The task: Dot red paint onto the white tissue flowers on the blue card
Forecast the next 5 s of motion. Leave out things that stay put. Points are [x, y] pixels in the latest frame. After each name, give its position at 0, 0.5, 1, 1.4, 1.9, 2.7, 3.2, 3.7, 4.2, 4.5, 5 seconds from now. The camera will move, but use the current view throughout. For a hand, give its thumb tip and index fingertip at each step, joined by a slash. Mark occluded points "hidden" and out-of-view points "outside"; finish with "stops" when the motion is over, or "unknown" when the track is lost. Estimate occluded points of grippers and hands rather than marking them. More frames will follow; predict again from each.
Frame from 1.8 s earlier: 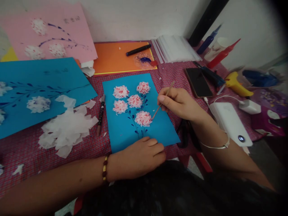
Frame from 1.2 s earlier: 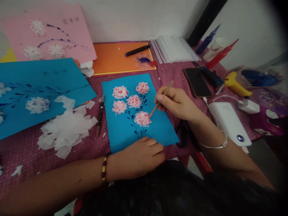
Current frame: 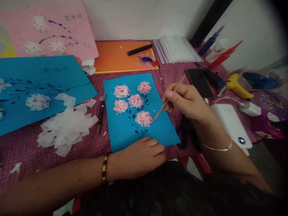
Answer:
flat wooden stick: [169, 98] [165, 100] [164, 99] [164, 102] [160, 102] [164, 102] [169, 96] [167, 98] [169, 96] [163, 101] [164, 97]
right hand: [164, 95]/[165, 104] [161, 99]/[163, 105] [160, 98]/[161, 104] [160, 100]/[162, 106] [157, 102]/[159, 107] [162, 99]/[160, 106] [167, 94]/[163, 101] [165, 95]/[161, 101] [167, 93]/[163, 100] [161, 98]/[159, 103] [162, 95]/[159, 98]

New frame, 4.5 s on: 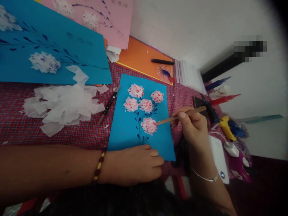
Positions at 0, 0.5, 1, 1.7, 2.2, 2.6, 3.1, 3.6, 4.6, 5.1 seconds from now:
flat wooden stick: [180, 116] [182, 113] [177, 113] [183, 112] [173, 114] [185, 113] [180, 114] [172, 115] [176, 114] [174, 114]
right hand: [180, 113]/[175, 117] [181, 111]/[176, 112] [181, 109]/[176, 111] [185, 108]/[180, 111] [175, 114]/[168, 114] [186, 109]/[178, 113] [183, 110]/[177, 113] [172, 112]/[167, 113] [173, 115]/[171, 114] [174, 110]/[170, 112]

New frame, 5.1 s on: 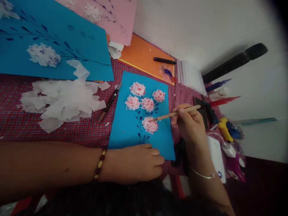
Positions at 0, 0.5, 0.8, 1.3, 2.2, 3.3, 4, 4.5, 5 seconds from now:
flat wooden stick: [176, 113] [171, 114] [172, 114] [174, 114] [169, 118] [173, 117] [172, 120] [172, 117] [174, 116]
right hand: [176, 109]/[172, 111] [173, 110]/[169, 113] [174, 110]/[170, 113] [176, 110]/[172, 112] [172, 113]/[167, 116] [174, 112]/[170, 115] [173, 116]/[169, 119] [172, 114]/[168, 116] [176, 113]/[170, 115]

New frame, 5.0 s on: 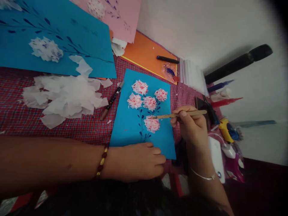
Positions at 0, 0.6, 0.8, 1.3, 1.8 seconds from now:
flat wooden stick: [177, 115] [177, 115] [177, 117] [188, 112] [188, 117]
right hand: [179, 112]/[173, 114] [178, 113]/[173, 115] [178, 113]/[173, 115] [191, 107]/[185, 111] [182, 116]/[176, 120]

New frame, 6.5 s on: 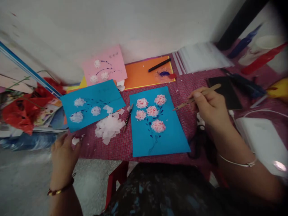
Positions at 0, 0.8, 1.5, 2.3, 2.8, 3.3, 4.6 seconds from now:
flat wooden stick: [197, 97] [193, 99] [191, 100] [190, 100] [187, 102] [188, 102] [183, 104]
black patterned brush pen: [128, 118] [113, 102] [112, 103] [106, 99] [106, 103] [94, 107] [80, 110]
left hand: [81, 141]/[79, 137] [116, 110]/[115, 111] [112, 112]/[111, 114] [103, 108]/[104, 109] [109, 109]/[104, 106] [97, 117]/[94, 118] [90, 119]/[88, 120]
right hand: [194, 93]/[189, 99] [191, 95]/[187, 101] [189, 97]/[186, 103] [188, 98]/[185, 103] [184, 99]/[181, 103] [185, 99]/[182, 103] [182, 102]/[179, 105]

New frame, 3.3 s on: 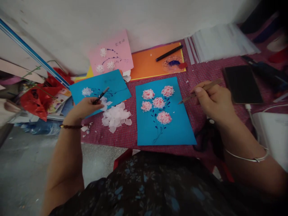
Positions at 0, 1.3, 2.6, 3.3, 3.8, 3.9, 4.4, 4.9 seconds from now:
flat wooden stick: [199, 92] [193, 95] [205, 89] [207, 88] [212, 85] [208, 88] [203, 88] [192, 94]
black patterned brush pen: [100, 97] [86, 99] [125, 56] [132, 63] [112, 69] [117, 92] [122, 103] [168, 141]
left hand: [103, 107]/[101, 107] [97, 108]/[95, 109] [127, 69]/[127, 69] [133, 66]/[129, 64] [120, 70]/[126, 84] [124, 85]/[127, 98] [127, 94]/[129, 104] [170, 138]/[160, 140]
right hand: [196, 89]/[192, 94] [192, 92]/[189, 96] [202, 85]/[195, 92] [206, 84]/[198, 92] [211, 79]/[202, 87] [211, 80]/[201, 88] [207, 81]/[197, 90] [195, 86]/[190, 94]

